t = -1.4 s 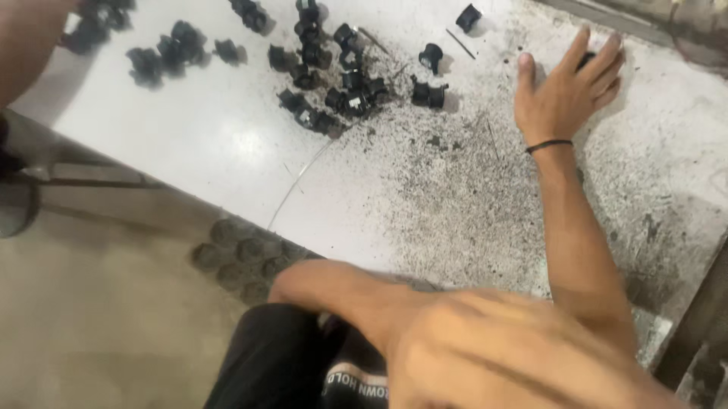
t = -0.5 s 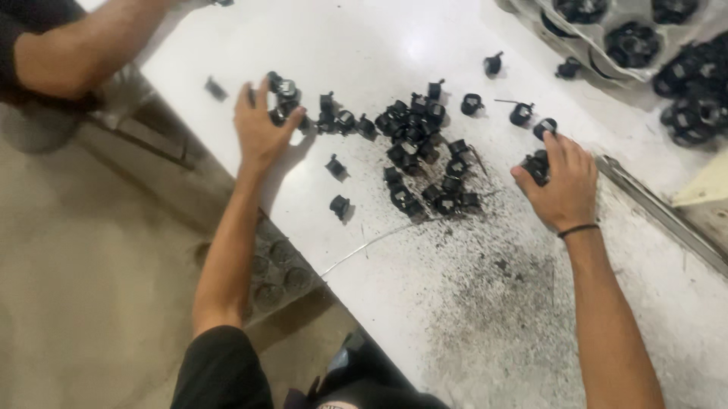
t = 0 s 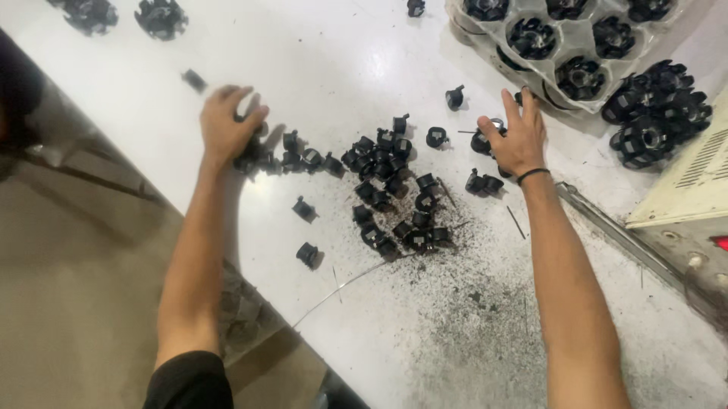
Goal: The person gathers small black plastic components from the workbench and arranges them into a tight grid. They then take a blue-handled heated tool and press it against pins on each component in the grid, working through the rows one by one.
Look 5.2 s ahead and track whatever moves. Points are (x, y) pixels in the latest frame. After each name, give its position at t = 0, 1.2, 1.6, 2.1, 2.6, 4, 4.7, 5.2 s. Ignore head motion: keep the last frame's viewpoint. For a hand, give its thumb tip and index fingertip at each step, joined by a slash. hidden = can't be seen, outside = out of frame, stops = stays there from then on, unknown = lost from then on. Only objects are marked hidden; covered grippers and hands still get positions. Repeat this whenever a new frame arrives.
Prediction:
pile of small black plastic components: (389, 193) (390, 190) (389, 174) (427, 211) (546, 306) (603, 327) (642, 346) (671, 379)
left hand: (261, 103)/(247, 83) (442, 81)/(453, 61) (347, 134)/(345, 100) (452, 181)/(455, 142) (616, 269)/(625, 237) (492, 326)/(510, 267) (608, 335)/(632, 286) (542, 321)/(578, 319)
right hand: (478, 121)/(504, 90) (437, 131)/(460, 81) (418, 146)/(418, 106) (448, 175)/(451, 142) (581, 291)/(601, 253) outside/(689, 393) (540, 358)/(555, 343) (550, 352)/(568, 332)

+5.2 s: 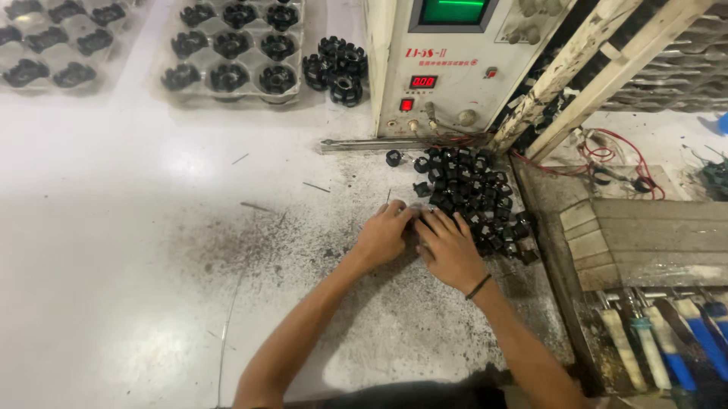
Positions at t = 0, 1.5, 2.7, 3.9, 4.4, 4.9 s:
small black plastic component: (411, 222) (393, 233) (391, 235) (388, 233) (386, 216) hidden
small black plastic component: hidden (433, 231) (433, 231) (389, 253) (390, 242) (394, 242)
small black plastic component: hidden hidden hidden hidden (424, 188) (417, 216)
left hand: (401, 233)/(415, 212) (391, 235)/(405, 227) (389, 231)/(395, 230) (385, 241)/(389, 237) (393, 261)/(399, 228) (391, 262)/(390, 242)
right hand: (422, 246)/(419, 224) (399, 252)/(407, 253) (398, 253)/(400, 246) (396, 260)/(396, 252) (413, 199)/(410, 183) (425, 234)/(415, 213)

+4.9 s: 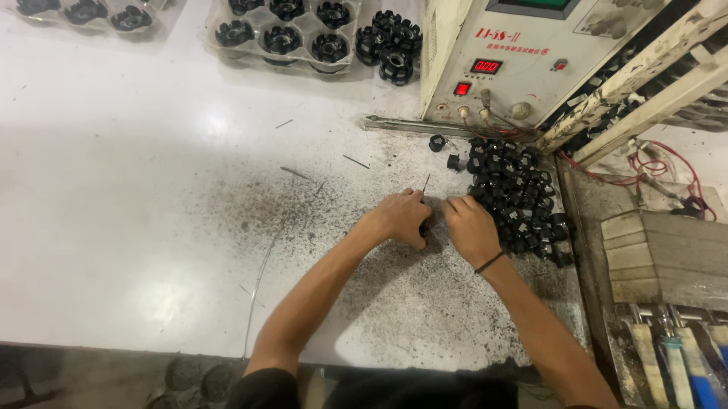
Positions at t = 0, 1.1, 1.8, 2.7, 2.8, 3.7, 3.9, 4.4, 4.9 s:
small black plastic component: (448, 206) (418, 242) (420, 239) (416, 238) (417, 237) (414, 246) stops
small black plastic component: hidden hidden hidden (437, 222) (426, 249) (410, 263) stops
small black plastic component: hidden hidden hidden hidden (457, 219) (457, 220) (444, 238) (414, 290) (408, 278)
left hand: (417, 247)/(417, 227) (416, 238)/(430, 219) (412, 260)/(420, 219) (410, 256)/(424, 209) (410, 255)/(426, 209) (408, 255)/(425, 209) (406, 272)/(432, 208) (406, 276)/(430, 206) (405, 273)/(426, 212)
right hand: (454, 224)/(447, 202) (418, 255)/(424, 255) (433, 163)/(432, 147) (440, 237)/(435, 225) (435, 251)/(438, 242) (439, 235)/(453, 223) (444, 243)/(448, 229) (420, 295)/(423, 291) (460, 214)/(460, 194)

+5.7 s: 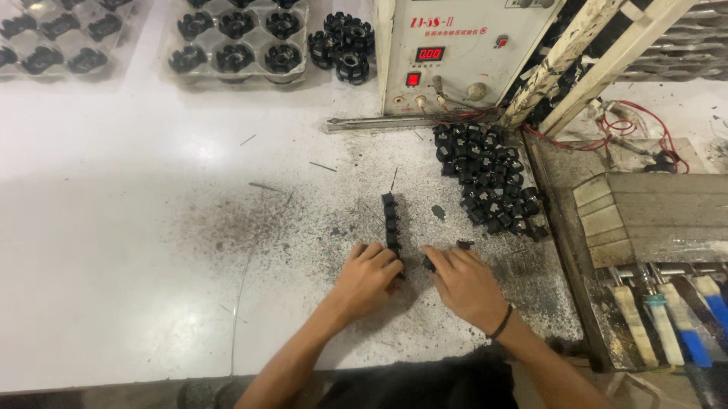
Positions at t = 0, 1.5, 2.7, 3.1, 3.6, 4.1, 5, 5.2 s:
small black plastic component: (430, 262) hidden (398, 286) stops
small black plastic component: (464, 245) (401, 303) stops
small black plastic component: hidden hidden (444, 256) (415, 211) hidden hidden (407, 194) (406, 190)
small black plastic component: hidden hidden hidden hidden (448, 155) (408, 188) (412, 208) (411, 203)
left hand: (393, 283)/(396, 270) (393, 293)/(395, 288) (380, 196)/(382, 186) (383, 197)/(388, 185) (389, 188)/(392, 177) (385, 189)/(389, 177) (405, 196)/(412, 184) (408, 196)/(413, 180)
right hand: (432, 275)/(428, 249) (405, 320)/(408, 318) (458, 259)/(448, 247) (421, 210)/(429, 219) (450, 170)/(449, 153) (414, 196)/(409, 185) (417, 216)/(420, 209) (435, 186)/(444, 180)

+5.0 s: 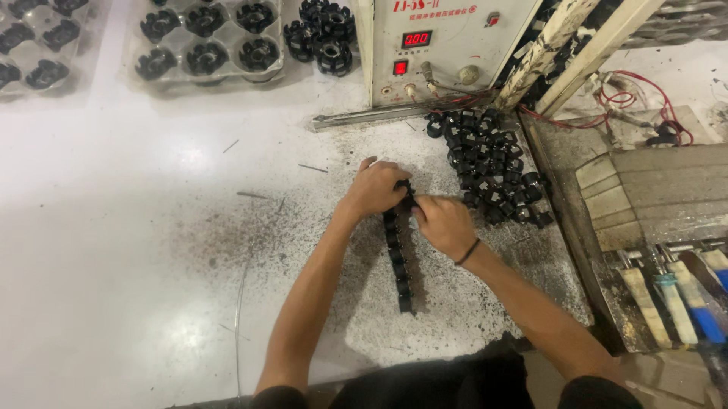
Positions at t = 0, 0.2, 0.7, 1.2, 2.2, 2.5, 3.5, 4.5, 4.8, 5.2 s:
small black plastic component: hidden hidden (436, 201) (422, 222) (408, 200) (408, 197) (406, 195) (407, 200) stops
small black plastic component: hidden hidden (443, 179) (443, 179) (435, 197) (423, 199) (410, 217) stops
small black plastic component: hidden hidden hidden hidden hidden hidden (435, 206) (416, 231) stops
small black plastic component: hidden hidden hidden hidden hidden hidden hidden (472, 203) (432, 258) (417, 246)
left hand: (401, 188)/(407, 175) (404, 189)/(408, 171) (406, 200)/(415, 175) (405, 196)/(418, 175) (418, 219)/(418, 177) (408, 213)/(414, 179) (409, 211)/(418, 180) (416, 227)/(423, 175) (415, 242)/(423, 173) (414, 242)/(422, 178)
right hand: (415, 209)/(418, 202) (431, 176)/(440, 169) (447, 205)/(437, 190) (428, 226)/(433, 225) (436, 195)/(433, 185) (433, 202)/(432, 189) (429, 206)/(440, 205) (474, 214)/(467, 202) (437, 258)/(440, 254) (471, 206)/(472, 189)

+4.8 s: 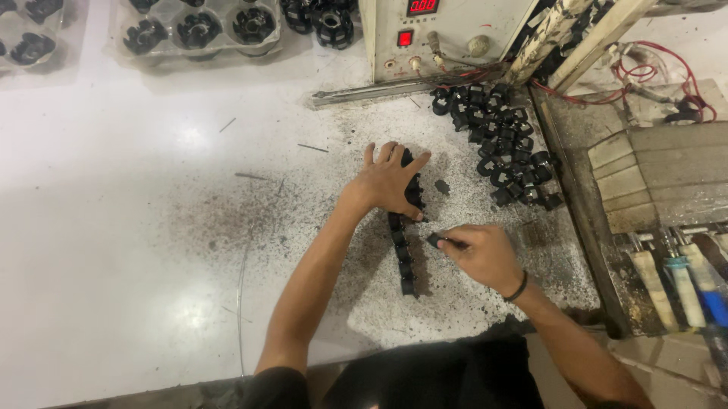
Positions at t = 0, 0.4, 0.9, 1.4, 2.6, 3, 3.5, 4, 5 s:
small black plastic component: (436, 240) (421, 228) stops
small black plastic component: hidden (485, 168) (440, 254) (420, 244) hidden hidden (417, 243) (423, 247) (423, 247)
small black plastic component: hidden hidden (486, 184) (482, 183) (450, 269) (421, 274) (424, 269) (426, 263) (426, 263)
small black plastic component: hidden hidden hidden hidden hidden hidden (501, 194) (453, 183) (425, 149)
left hand: (418, 224)/(428, 153) (418, 224)/(426, 157) (421, 242)/(432, 160) (420, 241)/(427, 158) (422, 267)/(425, 256) (419, 266)/(422, 259) (427, 285)/(427, 277) (402, 155)/(403, 149) (413, 156)/(418, 141)
right hand: (441, 240)/(444, 236) (476, 187)/(479, 169) (441, 254)/(444, 252) (478, 194)/(477, 184) (451, 283)/(453, 259) (425, 288)/(430, 282) (493, 201)/(497, 198) (457, 181)/(460, 171) (455, 148)/(450, 137)

